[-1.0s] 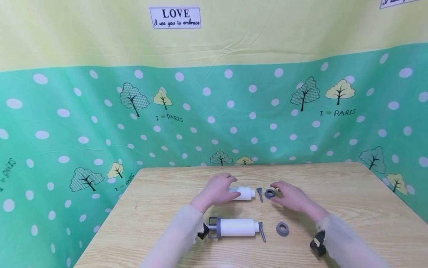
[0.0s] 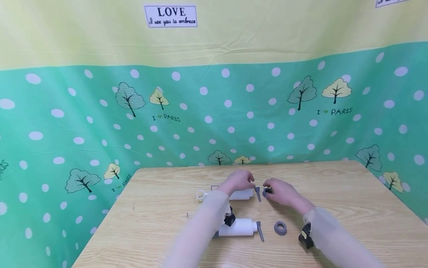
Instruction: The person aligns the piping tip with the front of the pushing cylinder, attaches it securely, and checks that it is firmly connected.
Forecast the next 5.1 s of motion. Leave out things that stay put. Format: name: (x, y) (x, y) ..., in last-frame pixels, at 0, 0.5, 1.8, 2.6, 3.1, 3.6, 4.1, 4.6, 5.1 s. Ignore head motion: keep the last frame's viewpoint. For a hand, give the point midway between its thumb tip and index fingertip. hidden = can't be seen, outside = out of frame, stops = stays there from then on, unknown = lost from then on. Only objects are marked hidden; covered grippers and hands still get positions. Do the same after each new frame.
long gray piping tip: (257, 193) (258, 193) (259, 189) (260, 183) (260, 185) (261, 186) stops
gray screw ring: (267, 192) (267, 192) (271, 189) (263, 186) stops
left hand: (253, 186) (256, 190) (255, 184) (256, 182) (255, 185) (257, 190) (247, 187) (237, 193) (237, 194)

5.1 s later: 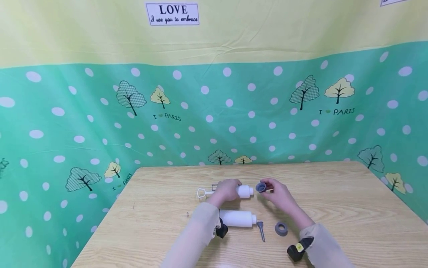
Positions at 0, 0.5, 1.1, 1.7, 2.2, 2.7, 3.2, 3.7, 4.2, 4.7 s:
white piping cylinder with plunger: (230, 192) (230, 186) (231, 181) (232, 180) (231, 182) stops
left hand: (238, 194) (238, 188) (240, 184) stops

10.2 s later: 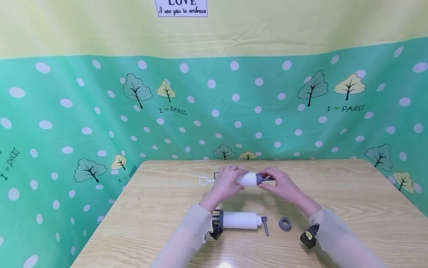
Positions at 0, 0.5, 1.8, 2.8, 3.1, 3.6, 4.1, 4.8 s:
white piping cylinder with plunger: (234, 179) (230, 186) (227, 190) stops
long gray piping tip: (267, 179) (262, 186) (257, 191) stops
gray screw ring: (259, 179) (254, 186) (250, 191) stops
left hand: (245, 181) (240, 187) (236, 191) (260, 202) (264, 215) (265, 221) (263, 221) (264, 214)
right hand: (256, 182) (252, 187) (248, 192) (269, 196) (273, 208) (276, 222) (278, 224) (277, 219)

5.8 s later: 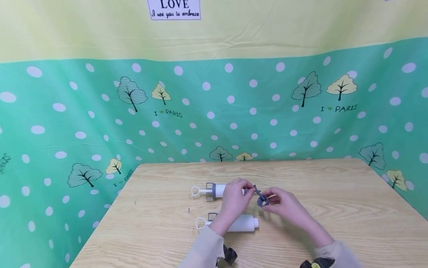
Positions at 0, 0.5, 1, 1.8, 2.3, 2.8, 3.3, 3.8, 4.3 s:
long gray piping tip: (259, 194) (257, 189) (258, 191) (261, 193) (261, 195) (259, 196) (262, 200) (265, 205) (264, 208)
left hand: (253, 190) (251, 188) (253, 191) (258, 196) (259, 199) (255, 198) (247, 209) (245, 226) (244, 227)
right hand: (261, 203) (260, 194) (260, 196) (259, 196) (257, 198) (256, 198) (259, 201) (262, 207) (261, 209)

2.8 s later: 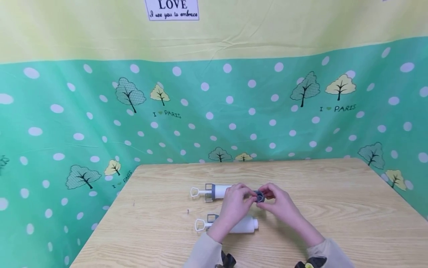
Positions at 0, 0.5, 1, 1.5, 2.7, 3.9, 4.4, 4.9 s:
white piping cylinder with plunger: (231, 225) (231, 225) (230, 225) (230, 225) (232, 202) (234, 204) stops
long gray piping tip: (259, 197) (261, 201) (264, 206) (264, 208) (268, 202) stops
gray screw ring: (259, 197) (260, 200) (264, 206) (263, 208) (261, 200) (261, 203) stops
left hand: (254, 199) (247, 210) (244, 226) (243, 228) (245, 203) (247, 205) stops
right hand: (255, 199) (258, 202) (261, 207) (260, 209) (257, 202) (257, 206) (256, 204) (257, 202)

